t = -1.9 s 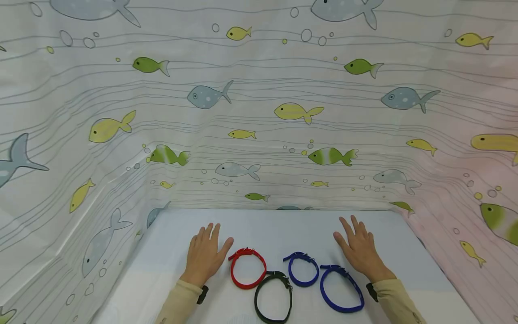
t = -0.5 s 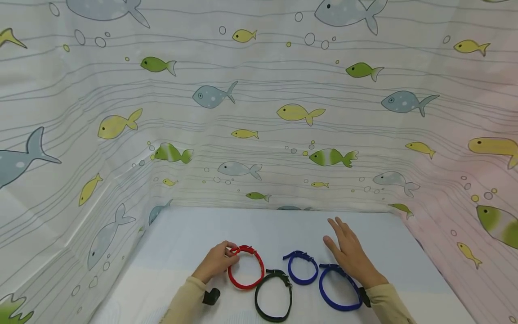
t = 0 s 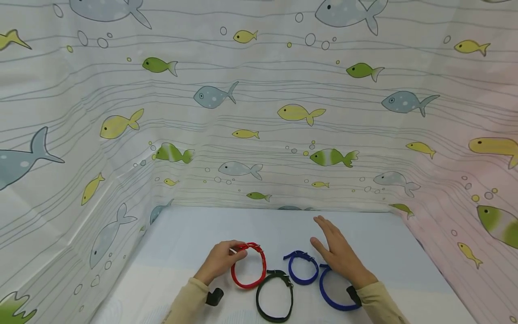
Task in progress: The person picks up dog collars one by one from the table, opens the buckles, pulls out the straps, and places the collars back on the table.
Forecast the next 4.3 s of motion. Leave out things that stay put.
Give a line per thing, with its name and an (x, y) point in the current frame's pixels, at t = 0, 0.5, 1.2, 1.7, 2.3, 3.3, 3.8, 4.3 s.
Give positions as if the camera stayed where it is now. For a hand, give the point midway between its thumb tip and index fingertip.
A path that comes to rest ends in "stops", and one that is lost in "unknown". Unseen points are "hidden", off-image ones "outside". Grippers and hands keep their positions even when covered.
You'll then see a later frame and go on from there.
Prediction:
red dog collar: (248, 286) (254, 278) (268, 274) (270, 274) (269, 269) (274, 263) stops
left hand: (242, 251) (255, 251) (272, 252) (271, 248) stops
right hand: (309, 230) (283, 241) (270, 253) (274, 247) (272, 246) (279, 236) stops

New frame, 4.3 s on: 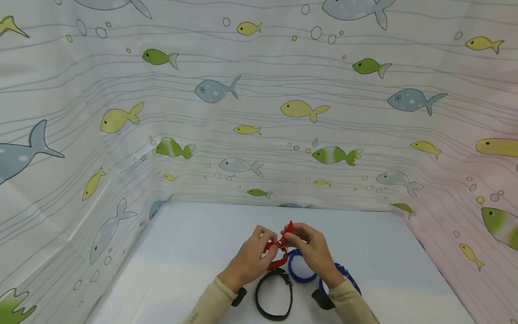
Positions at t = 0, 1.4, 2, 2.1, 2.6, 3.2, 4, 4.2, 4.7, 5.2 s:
red dog collar: (277, 264) (279, 274) (279, 273) (279, 273) (281, 277) (281, 276) (279, 277) (277, 275) (277, 281) (274, 261)
left hand: (273, 246) (272, 243) (267, 239) (267, 240) (267, 241) (267, 238) (264, 232) (263, 230) (261, 230) (250, 224)
right hand: (281, 234) (278, 247) (277, 242) (277, 243) (278, 243) (279, 240) (278, 238) (278, 239) (279, 241) (292, 231)

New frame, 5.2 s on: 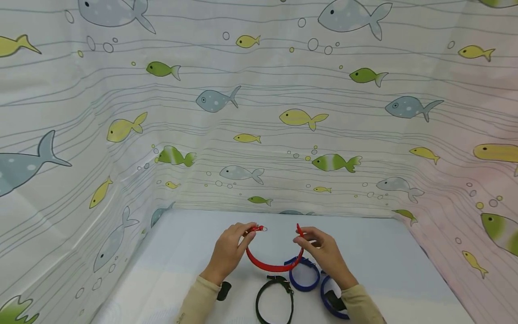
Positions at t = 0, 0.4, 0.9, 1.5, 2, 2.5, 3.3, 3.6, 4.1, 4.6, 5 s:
red dog collar: (274, 268) (279, 238) (282, 231) (284, 234) (282, 236) (278, 234) stops
small blue dog collar: (305, 289) (305, 289) (305, 289) (305, 289) (305, 289) (305, 289) (305, 289) (305, 287) (305, 289) (304, 267) (288, 252)
left hand: (250, 231) (238, 219) (237, 214) (234, 219) (231, 223) (227, 223) (243, 236) (247, 239) (252, 241) (265, 242) (278, 243)
right hand: (292, 237) (315, 221) (322, 221) (329, 228) (328, 232) (321, 222) (299, 255) (300, 262) (299, 261) (294, 249) (286, 243)

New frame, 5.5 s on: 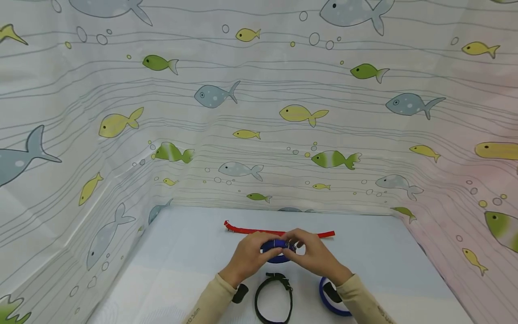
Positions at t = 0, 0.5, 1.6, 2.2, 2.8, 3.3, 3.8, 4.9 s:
small blue dog collar: (278, 259) (277, 267) (276, 265) (274, 260) (274, 263) (272, 264) (274, 271) (270, 268)

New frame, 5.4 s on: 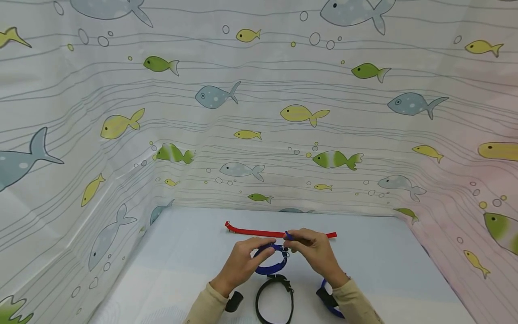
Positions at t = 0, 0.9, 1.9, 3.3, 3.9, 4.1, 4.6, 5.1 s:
right hand: (281, 242) (281, 239) (282, 239) (277, 240) (274, 244) (275, 251) stops

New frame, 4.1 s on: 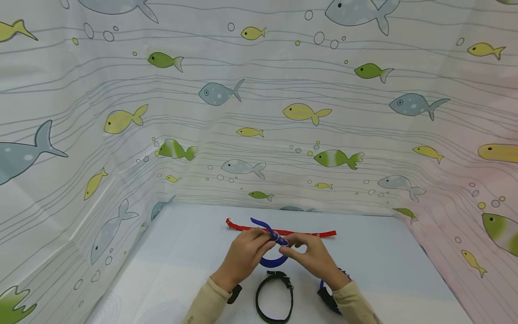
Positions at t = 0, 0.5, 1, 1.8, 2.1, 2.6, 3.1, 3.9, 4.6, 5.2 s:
small blue dog collar: (274, 263) (275, 268) (276, 267) (276, 267) (276, 265) (277, 271) (276, 270) (276, 274) (273, 274) (277, 248)
left hand: (270, 244) (267, 239) (268, 240) (266, 241) (263, 241) (265, 243) (264, 243) (266, 241) (258, 235) (242, 225)
right hand: (276, 248) (277, 246) (275, 246) (275, 247) (276, 245) (275, 248) (275, 247) (275, 247) (278, 244) (309, 230)

